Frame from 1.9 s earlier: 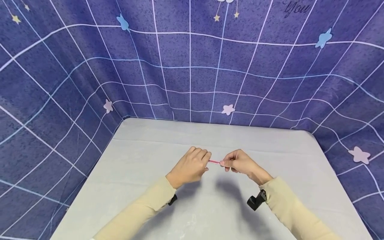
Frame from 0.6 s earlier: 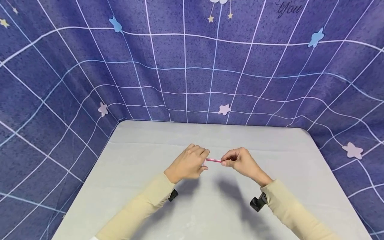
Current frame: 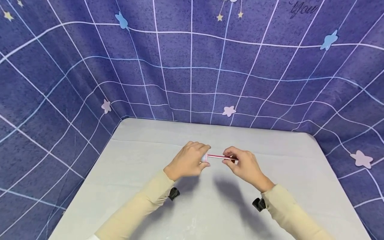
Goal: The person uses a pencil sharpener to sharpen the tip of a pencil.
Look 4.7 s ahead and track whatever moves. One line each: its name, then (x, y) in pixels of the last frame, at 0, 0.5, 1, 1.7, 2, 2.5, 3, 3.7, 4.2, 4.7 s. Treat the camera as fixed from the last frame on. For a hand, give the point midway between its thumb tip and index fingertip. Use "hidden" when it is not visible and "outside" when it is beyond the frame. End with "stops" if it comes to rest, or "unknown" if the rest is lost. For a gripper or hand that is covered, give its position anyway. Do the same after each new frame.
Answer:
red and white striped pencil: (220, 157) (222, 157) (222, 169) (220, 163) (222, 161) (224, 173) (221, 166) (225, 170) (226, 179) (224, 166)
pale blue and pink pencil sharpener: (205, 158) (204, 156) (204, 158) (203, 161) (205, 162) (205, 164) (204, 166) (209, 171) (209, 168) (209, 165)
left hand: (206, 156) (208, 159) (209, 167) (206, 163) (208, 164) (210, 170) (206, 166) (211, 172) (209, 177) (209, 164)
right hand: (219, 159) (224, 157) (222, 172) (221, 164) (222, 163) (223, 175) (220, 169) (223, 172) (225, 182) (224, 169)

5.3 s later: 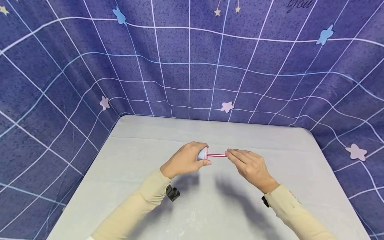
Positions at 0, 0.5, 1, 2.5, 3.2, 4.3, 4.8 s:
red and white striped pencil: (220, 155) (222, 160) (221, 154) (221, 159) (219, 153) (222, 164) (221, 158)
pale blue and pink pencil sharpener: (203, 154) (206, 159) (205, 155) (206, 159) (202, 152) (206, 166) (205, 160)
left hand: (206, 155) (207, 156) (205, 152) (206, 156) (204, 152) (208, 163) (206, 157)
right hand: (226, 154) (221, 164) (221, 157) (220, 160) (222, 154) (222, 165) (221, 160)

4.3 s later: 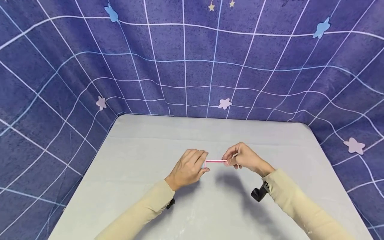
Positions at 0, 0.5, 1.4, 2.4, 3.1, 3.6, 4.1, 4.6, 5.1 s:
red and white striped pencil: (220, 161) (218, 156) (215, 151) (219, 155) (217, 149) (217, 149) (219, 156) (219, 149) (217, 151)
pale blue and pink pencil sharpener: (204, 164) (202, 158) (197, 149) (204, 157) (199, 148) (198, 147) (202, 157) (200, 149) (197, 147)
left hand: (205, 161) (203, 155) (202, 151) (205, 155) (202, 147) (203, 149) (205, 153) (203, 148) (202, 150)
right hand: (220, 163) (218, 158) (220, 151) (220, 157) (220, 149) (221, 149) (220, 157) (219, 151) (219, 150)

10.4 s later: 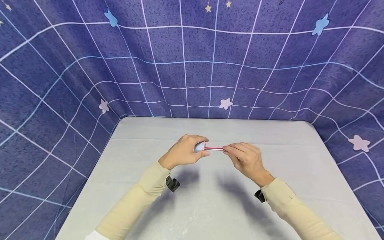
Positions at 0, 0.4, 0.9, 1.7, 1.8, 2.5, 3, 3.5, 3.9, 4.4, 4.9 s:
red and white striped pencil: (218, 149) (221, 152) (223, 156) (219, 151) (219, 152) (220, 158) (221, 150) (220, 148) (222, 153) (220, 151) (217, 150)
pale blue and pink pencil sharpener: (200, 147) (204, 154) (208, 158) (201, 150) (201, 150) (204, 160) (203, 149) (202, 146) (206, 155) (204, 152) (200, 147)
left hand: (205, 148) (207, 151) (211, 154) (206, 150) (206, 150) (208, 158) (207, 149) (207, 148) (210, 153) (206, 150) (205, 149)
right hand: (219, 150) (220, 154) (223, 157) (221, 152) (221, 152) (220, 160) (221, 152) (221, 149) (222, 155) (218, 153) (218, 152)

